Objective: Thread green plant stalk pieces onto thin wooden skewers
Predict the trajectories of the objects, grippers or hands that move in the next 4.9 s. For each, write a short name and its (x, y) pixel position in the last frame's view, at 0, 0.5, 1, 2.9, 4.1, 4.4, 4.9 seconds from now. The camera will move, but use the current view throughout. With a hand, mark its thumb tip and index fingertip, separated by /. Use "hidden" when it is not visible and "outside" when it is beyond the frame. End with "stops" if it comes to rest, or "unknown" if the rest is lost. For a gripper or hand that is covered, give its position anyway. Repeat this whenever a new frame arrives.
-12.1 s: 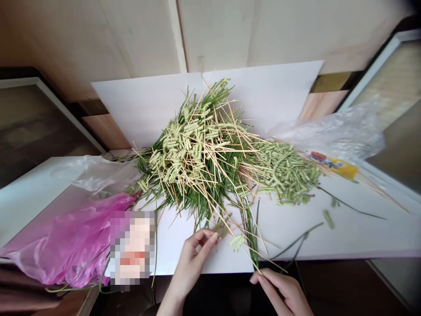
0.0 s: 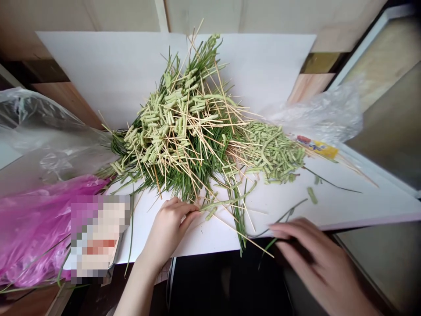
long green plant stalk: (229, 202) (229, 211) (239, 224) (282, 228) (251, 248) (257, 261) (304, 247)
left hand: (199, 211)/(200, 212) (204, 220)/(205, 216) (216, 231)/(215, 238) (179, 220)/(178, 213) (221, 248)/(219, 241) (234, 268)/(232, 272) unknown

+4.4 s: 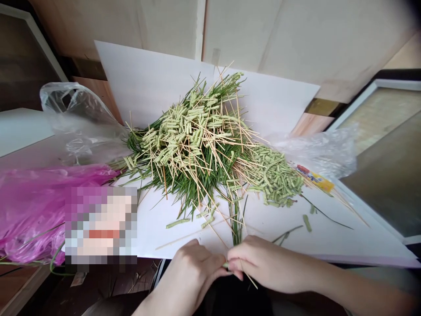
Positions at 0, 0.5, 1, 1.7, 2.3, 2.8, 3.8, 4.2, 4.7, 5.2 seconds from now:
long green plant stalk: (253, 272) (298, 268) (293, 285) outside (271, 298) outside outside outside (235, 261) (228, 235)
small green stalk segment: hidden hidden hidden hidden hidden hidden (190, 287) (185, 212) hidden hidden
right hand: (234, 266)/(243, 286) (268, 291)/(278, 310) unknown

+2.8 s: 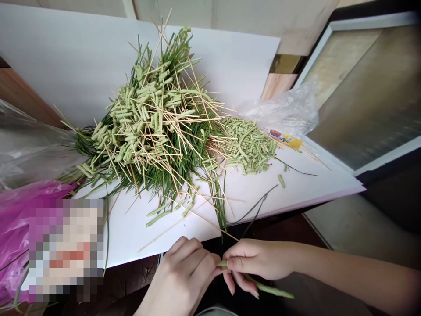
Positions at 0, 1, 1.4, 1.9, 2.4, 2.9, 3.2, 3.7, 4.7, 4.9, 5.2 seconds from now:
long green plant stalk: (255, 282) (251, 289) (250, 292) (210, 243) (203, 219) (212, 226) (216, 230) (220, 234) (211, 245) (210, 249) (216, 257)
small green stalk segment: hidden (177, 278) (161, 208) hidden hidden hidden hidden hidden hidden hidden hidden
left hand: (222, 267)/(221, 270) (176, 275)/(174, 289) (161, 203)/(160, 201) (198, 227)/(195, 230) (199, 228)/(195, 229) (204, 236)/(207, 231) (204, 237)/(206, 234) (205, 241)/(207, 238) (204, 242)/(207, 240) (207, 245)/(210, 243) (216, 258)/(217, 255)
right hand: (220, 261)/(235, 292) (253, 256)/(270, 260) (217, 255)/(220, 291) (213, 198)/(203, 212) (227, 205)/(206, 209) (207, 237)/(205, 230) (205, 236)/(205, 230) (207, 241)/(205, 234) (206, 242)/(216, 256) (209, 249)/(218, 262) (210, 257)/(231, 275)

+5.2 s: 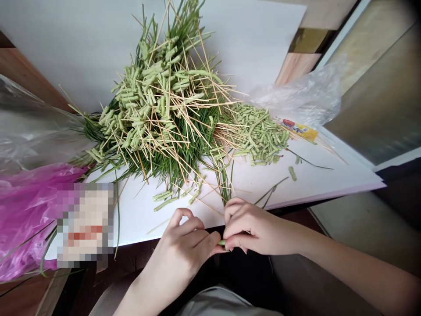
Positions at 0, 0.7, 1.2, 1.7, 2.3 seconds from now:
long green plant stalk: (222, 242) (164, 210) (185, 207) (196, 212) (220, 266)
left hand: (223, 244)/(223, 241) (171, 215)/(165, 211) (196, 209)/(196, 200) (194, 214)/(197, 211) (218, 264)/(209, 277)
right hand: (217, 242)/(237, 260) (188, 197)/(186, 195) (188, 192)/(195, 214) (199, 208)/(209, 220) (221, 262)/(237, 275)

